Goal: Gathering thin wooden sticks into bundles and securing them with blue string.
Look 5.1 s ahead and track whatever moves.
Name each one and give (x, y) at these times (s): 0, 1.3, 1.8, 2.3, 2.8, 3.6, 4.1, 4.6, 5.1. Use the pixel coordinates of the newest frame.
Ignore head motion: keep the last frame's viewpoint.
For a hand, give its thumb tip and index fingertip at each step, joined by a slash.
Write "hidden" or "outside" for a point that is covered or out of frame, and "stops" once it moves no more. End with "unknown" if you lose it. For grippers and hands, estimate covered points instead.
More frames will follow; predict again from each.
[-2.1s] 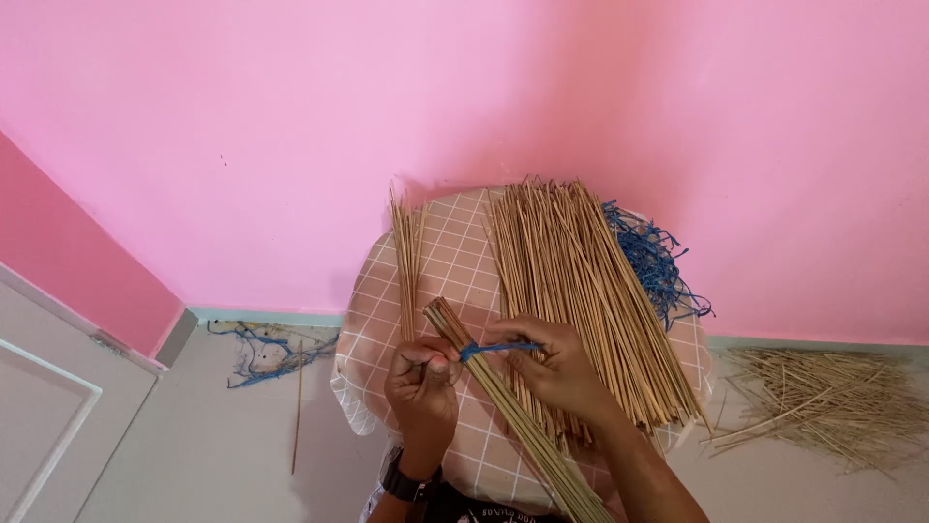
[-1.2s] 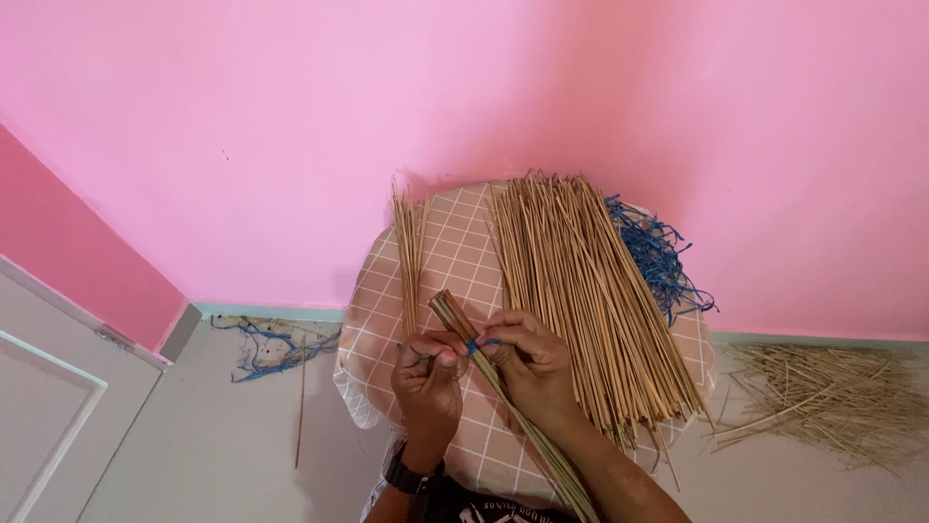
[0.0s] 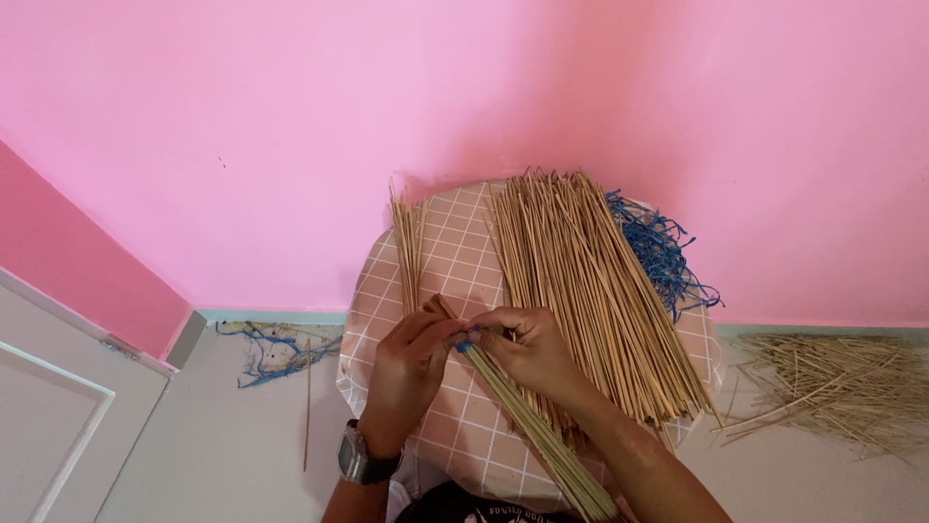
stick bundle tied with blue string: (543, 440) (544, 441) (546, 440) (546, 445) (545, 446) (546, 449) (542, 456) (533, 439) (523, 436)
left hand: (457, 339)/(464, 325) (459, 349)/(462, 336) (461, 349)/(463, 338) (461, 331)/(465, 324) (458, 333)/(458, 344) (465, 347)/(474, 343) (468, 345)/(466, 353) (455, 343)/(422, 270) (441, 334)/(471, 337)
right hand: (472, 340)/(462, 330) (493, 340)/(469, 345) (477, 348)/(463, 322) (467, 341)/(469, 332) (476, 342)/(471, 339) (489, 362)/(489, 364) (487, 364)/(489, 375) (498, 408)/(474, 389) (501, 396)/(465, 393)

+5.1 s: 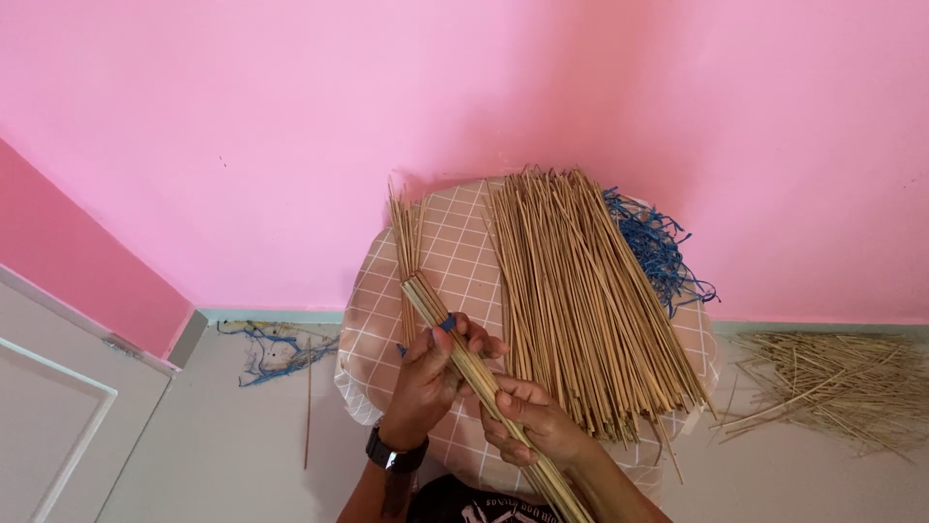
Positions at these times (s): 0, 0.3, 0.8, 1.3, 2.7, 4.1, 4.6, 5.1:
stick bundle tied with blue string: (523, 433) (523, 438) (527, 431) (524, 430) (581, 278) (589, 230) (622, 250) (636, 243)
left hand: (442, 331)/(471, 334) (444, 352)/(467, 325) (442, 323)/(462, 285) (444, 319)/(459, 286) (349, 307)/(355, 294) (496, 373)/(509, 353) (378, 363)/(376, 304) (415, 411)/(405, 327)
right hand: (501, 393)/(465, 390) (508, 395)/(472, 393) (512, 394)/(475, 382) (500, 397)/(473, 379) (700, 328)/(651, 277) (564, 247)/(552, 242) (603, 236)/(597, 246) (577, 266)/(576, 267)

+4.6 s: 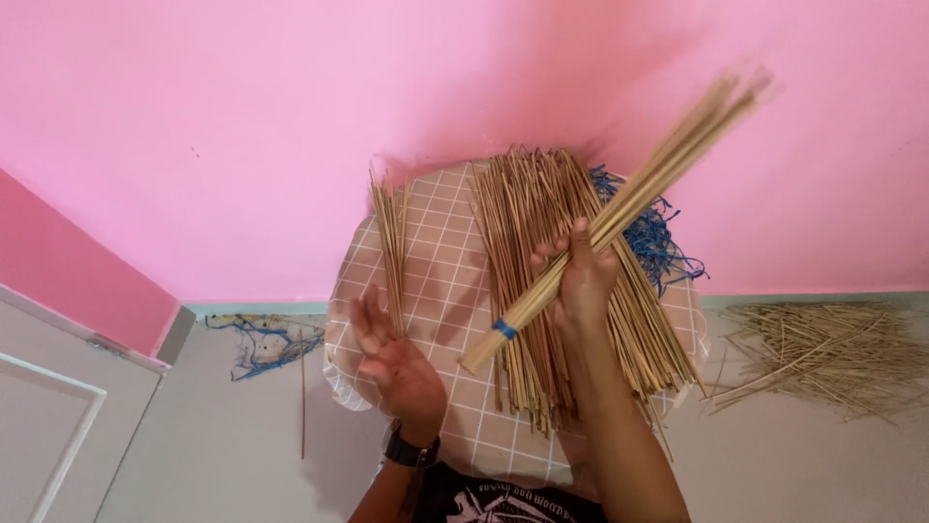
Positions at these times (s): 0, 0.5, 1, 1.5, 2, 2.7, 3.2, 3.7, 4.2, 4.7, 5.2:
stick bundle tied with blue string: (602, 232) (617, 224) (501, 280) (440, 256) (434, 249) (424, 238) (425, 247) (429, 268) (361, 300) (385, 300) (381, 299)
left hand: (357, 361)/(354, 301) (396, 408)/(383, 322) (474, 269)/(476, 246) (430, 195)/(435, 184) (433, 204)/(426, 180) (419, 205)/(426, 188) (423, 217)/(430, 201) (445, 291)/(445, 268) (366, 300)/(367, 297) (388, 303)/(384, 296) (408, 302)/(376, 290)
right hand: (583, 219)/(577, 229) (558, 250)/(557, 251) (502, 300)/(491, 327) (495, 411)/(474, 369) (487, 397)/(472, 384) (477, 412)/(482, 368) (499, 395)/(477, 387) (477, 412)/(459, 437) (478, 410)/(458, 403) (476, 414)/(458, 405) (475, 422)/(458, 410)

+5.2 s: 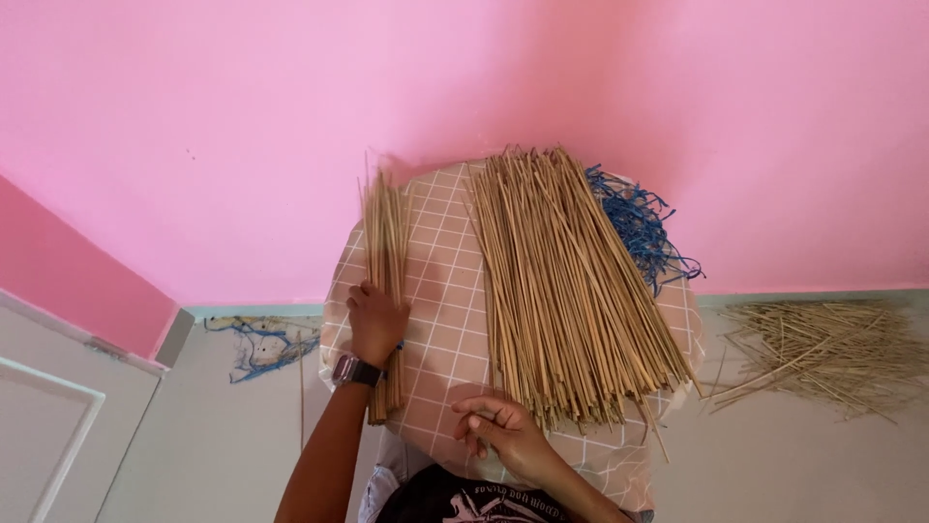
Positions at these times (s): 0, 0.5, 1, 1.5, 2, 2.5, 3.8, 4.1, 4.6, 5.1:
handful of loose wooden sticks: hidden hidden hidden hidden hidden (552, 262) (557, 262) (554, 267) (631, 191) (597, 202)
left hand: (405, 303)/(373, 291) (351, 301)/(339, 285) (333, 307)/(336, 292) (331, 306)/(329, 289) (479, 365)/(475, 337) (490, 312)/(484, 303) (521, 293)/(521, 296) (541, 287)/(550, 282) (441, 322)/(456, 304) (438, 342)/(454, 326)
right hand: (471, 423)/(455, 410) (517, 397)/(513, 388) (528, 311)/(598, 284) (536, 315)/(589, 289) (540, 310)/(580, 290) (573, 300)/(581, 300) (560, 293)/(568, 302) (545, 306)/(554, 306) (588, 289)/(579, 284) (502, 425)/(505, 412)

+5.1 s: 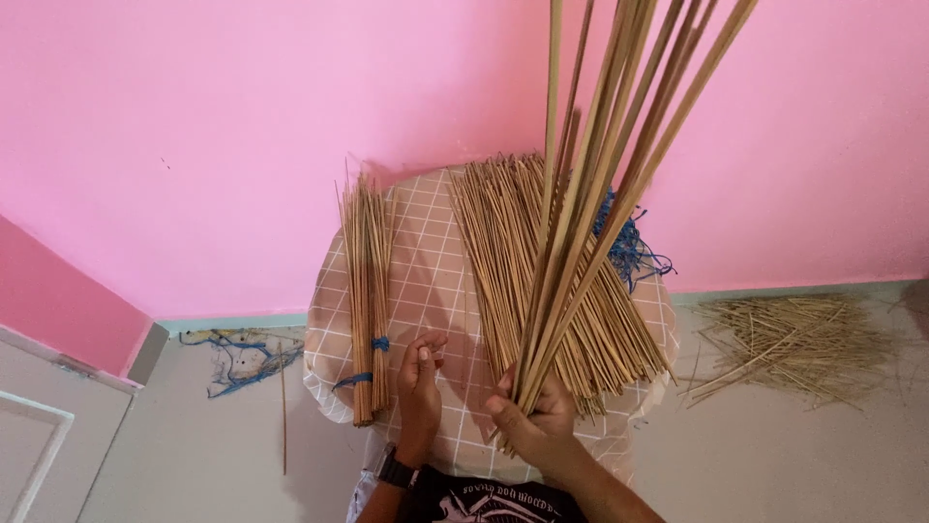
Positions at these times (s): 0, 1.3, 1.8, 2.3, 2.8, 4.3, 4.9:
handful of loose wooden sticks: (581, 211) (578, 254) (587, 313) (571, 314) (556, 325) (624, 277) (662, 288)
left hand: (426, 350)/(441, 334) (444, 334)/(449, 322) (480, 308)/(473, 317) (469, 309)/(472, 316) (467, 316)/(470, 320) (436, 328)/(442, 307) (479, 315)/(474, 317)
right hand: (492, 432)/(494, 419) (519, 359)/(516, 369) (563, 361)/(547, 364) (550, 365)/(539, 365) (531, 374)/(524, 363) (494, 422)/(496, 416) (549, 385)/(555, 378)

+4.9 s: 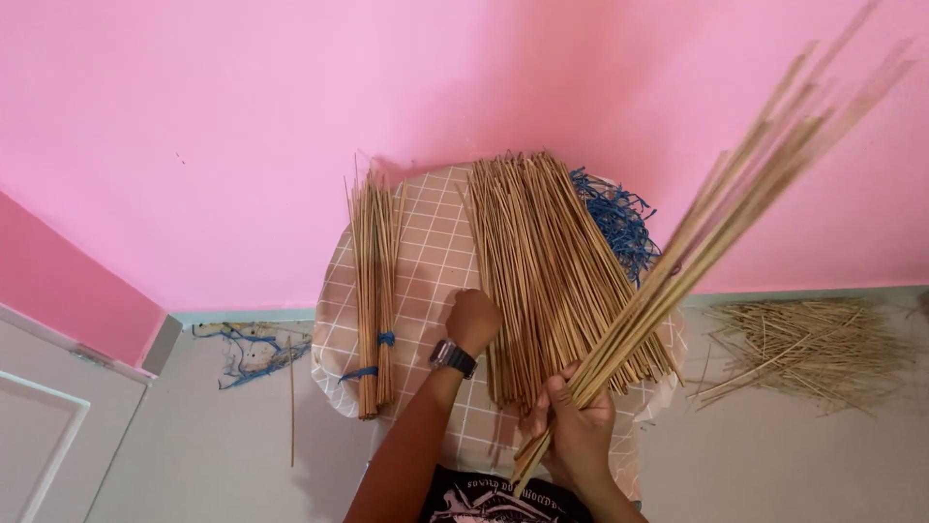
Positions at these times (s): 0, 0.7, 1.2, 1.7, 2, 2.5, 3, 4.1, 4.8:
handful of loose wooden sticks: (671, 283) (553, 293) (673, 283) (712, 337) (680, 283) (497, 275) (491, 320) (492, 326) (498, 323)
left hand: (486, 310)/(481, 312) (511, 323)/(507, 324) (471, 285)/(465, 275) (488, 281)/(493, 266) (494, 293)/(493, 276) (460, 292)/(477, 285) (475, 358)/(473, 364) (447, 342)/(446, 346) (488, 346)/(485, 336)
right hand: (555, 379)/(561, 372) (521, 362)/(512, 347) (547, 396)/(549, 389) (532, 429)/(541, 424) (516, 409)/(517, 407) (487, 337)/(486, 345) (479, 392)/(477, 394) (498, 385)/(482, 392) (490, 397)/(481, 387)

